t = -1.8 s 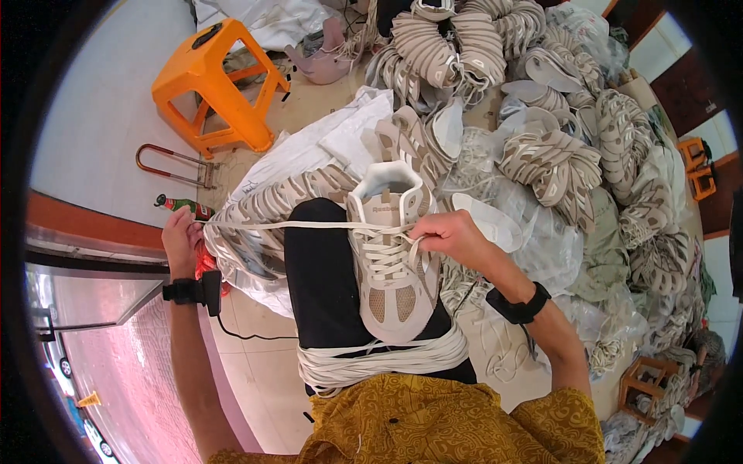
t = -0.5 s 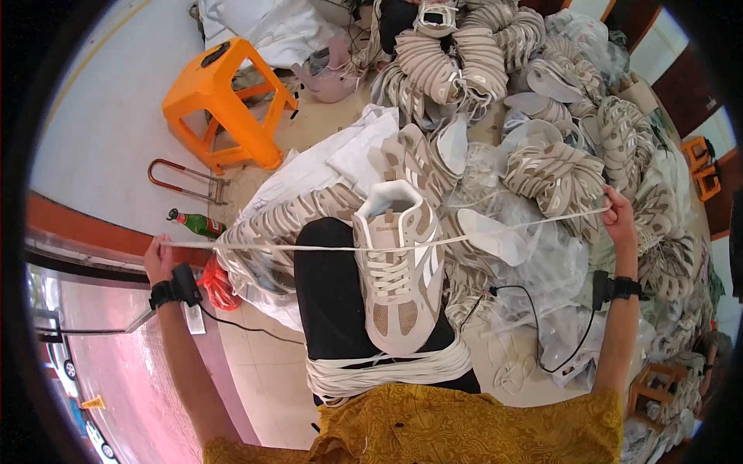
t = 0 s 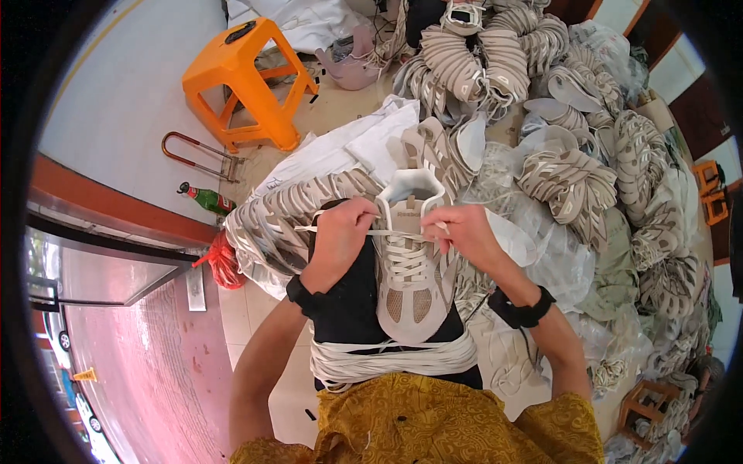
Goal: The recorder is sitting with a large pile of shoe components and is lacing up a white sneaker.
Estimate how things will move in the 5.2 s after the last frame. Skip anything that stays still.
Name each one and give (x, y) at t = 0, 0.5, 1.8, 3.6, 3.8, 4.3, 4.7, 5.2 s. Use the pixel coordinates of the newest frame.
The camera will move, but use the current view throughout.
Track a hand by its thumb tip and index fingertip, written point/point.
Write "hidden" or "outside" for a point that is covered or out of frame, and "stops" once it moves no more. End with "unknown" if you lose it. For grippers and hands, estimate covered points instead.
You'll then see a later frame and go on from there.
beige and white sneaker upper: (412, 258) (414, 260) (405, 260) (412, 267) (412, 266) (427, 261) (427, 263) (416, 263)
left hand: (367, 214)/(370, 209) (379, 225)/(381, 223) (380, 229)/(376, 229) (421, 229)/(418, 230) (407, 231)/(399, 229) (406, 197)/(414, 208) (288, 129)/(310, 121) (367, 229)/(368, 220)
right hand: (432, 226)/(428, 227) (413, 237)/(415, 230) (430, 241)/(426, 238) (437, 236)/(439, 220) (433, 235)/(431, 207) (408, 260)/(407, 235) (473, 272)/(469, 268) (522, 218)/(509, 219)

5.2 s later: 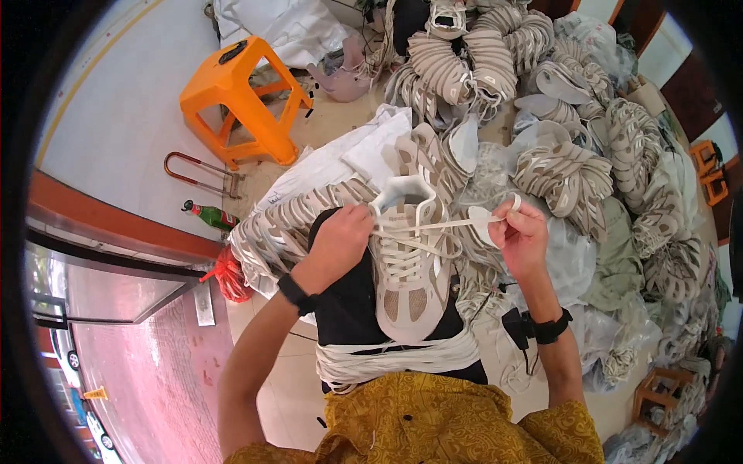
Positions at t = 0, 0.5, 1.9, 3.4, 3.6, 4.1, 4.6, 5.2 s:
left hand: (365, 232)/(366, 224) (284, 202)/(294, 201) (380, 237)/(387, 232) (254, 193)/(259, 184) (234, 198)/(239, 188) (232, 198)/(233, 193) (359, 207)/(359, 204) (379, 228)/(378, 225)
right hand: (511, 211)/(499, 214) (556, 206)/(547, 206) (478, 239)/(472, 237) (584, 225)/(576, 225) (584, 227)/(573, 225) (583, 210)/(570, 206) (417, 229)/(418, 225) (405, 249)/(407, 241)

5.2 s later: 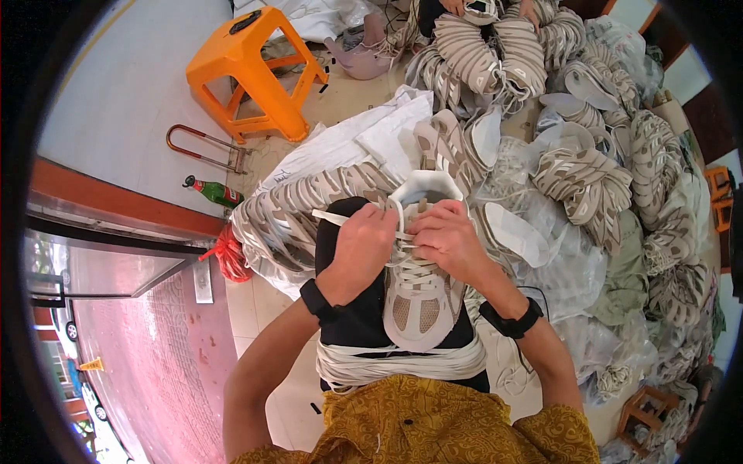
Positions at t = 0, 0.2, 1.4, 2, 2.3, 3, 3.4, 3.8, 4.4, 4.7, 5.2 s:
beige and white sneaker upper: (423, 263) (424, 264) (429, 266) (429, 269) (431, 265) (425, 258) (431, 262) (432, 257) (438, 246) (442, 257) (442, 249)
flat white shoelace: (413, 264) (415, 265) (416, 266) (417, 262) (416, 262) (411, 243) (409, 260) (419, 221) (404, 233) (412, 260) (391, 264)
left hand: (390, 226)/(390, 223) (396, 231)/(397, 227) (430, 223)/(431, 220) (432, 226)/(435, 228) (422, 223)/(422, 220) (328, 131)/(323, 137) (383, 123)/(376, 121) (358, 115)/(352, 115) (348, 104)/(344, 104) (432, 208)/(422, 198) (415, 190)/(410, 193)
right hand: (418, 251)/(420, 243) (423, 247)/(425, 241) (445, 231)/(452, 230) (452, 230)/(453, 230) (449, 232)/(444, 231) (463, 234)/(459, 190) (406, 223)/(392, 201) (407, 282)/(387, 271) (407, 289)/(395, 267) (469, 283)/(477, 256) (475, 270)/(475, 252)

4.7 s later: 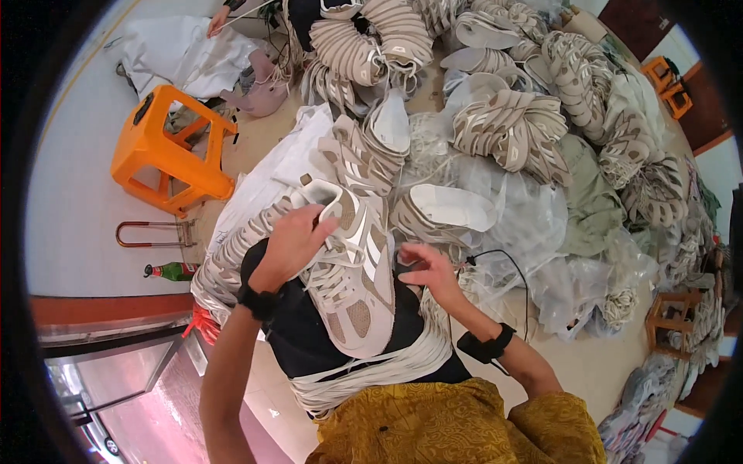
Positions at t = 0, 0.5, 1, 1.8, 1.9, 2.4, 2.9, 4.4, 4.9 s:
beige and white sneaker upper: (351, 267) (333, 265) (321, 263) (274, 192) (274, 207) hidden hidden hidden hidden
flat white shoelace: (331, 278) (307, 291) (287, 294) hidden hidden hidden hidden hidden hidden
beige and white sneaker upper: hidden (378, 220) (377, 206) (382, 23) (342, 52) (323, 145) (325, 207) (351, 287) (352, 302)
left hand: (328, 224)/(320, 217) (301, 216)/(303, 219) (282, 262)/(283, 239) (223, 182)/(232, 170) (215, 169)/(224, 159) (239, 182)/(273, 164) (288, 258)/(298, 239) (303, 267)/(304, 255) (318, 261)/(319, 249)
right hand: (403, 277)/(402, 248) (414, 260)/(409, 242) (377, 213)/(379, 213) (547, 40)/(507, 1) (528, 24)/outside (396, 64)/(367, 60) (375, 120)/(356, 124) (342, 237)/(341, 223) (333, 245)/(335, 228)

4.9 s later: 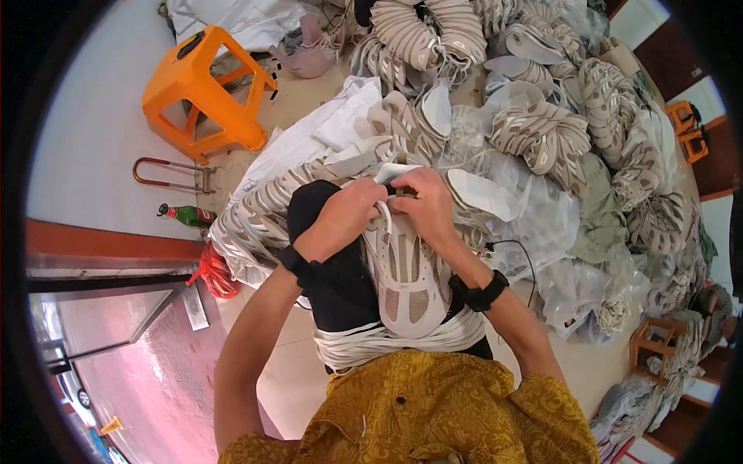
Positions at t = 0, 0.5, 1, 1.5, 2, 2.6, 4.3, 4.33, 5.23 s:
beige and white sneaker upper: (404, 255) (412, 243) (415, 243) (404, 232) stops
flat white shoelace: hidden hidden hidden (516, 247) (462, 227) (427, 213) (411, 263) stops
left hand: (377, 212)/(381, 200) (368, 204)/(385, 189) (377, 224)/(393, 205) (412, 341)/(408, 343) (293, 275)/(297, 276) (369, 250)/(371, 265) (389, 283)/(391, 273) (395, 286)/(392, 275) (379, 266)/(387, 257)
right hand: (396, 198)/(401, 183) (433, 196)/(436, 190) (465, 306)/(471, 303) (612, 168)/(612, 166) (642, 185)/(643, 182) (494, 186)/(491, 190) (426, 255)/(432, 255) (426, 255)/(433, 255) (424, 253)/(426, 251)

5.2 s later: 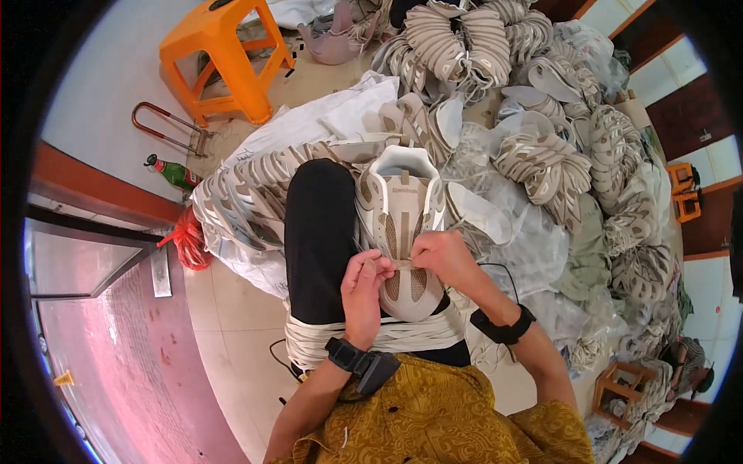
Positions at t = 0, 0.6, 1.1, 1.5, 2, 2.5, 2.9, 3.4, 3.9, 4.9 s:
flat white shoelace: (403, 263) (407, 259) (407, 258) (402, 251) (402, 256) (401, 255) (393, 257) (419, 256) (242, 254) (406, 257)
left hand: (369, 261)/(379, 253) (387, 266)/(393, 256) (390, 268)/(395, 257) (389, 259)/(393, 250) (391, 256)/(385, 252) (397, 254)/(386, 253) (386, 262)/(379, 264) (373, 266)/(377, 258) (52, 222)/(57, 215) unknown
right hand: (418, 256)/(420, 255) (421, 247)/(419, 246) (421, 254)/(422, 252) (415, 251)/(412, 246) (413, 257)/(413, 248) (409, 253)/(409, 245) (403, 264)/(400, 250) (351, 316)/(341, 293) (392, 281)/(385, 264) (615, 198)/(611, 178)

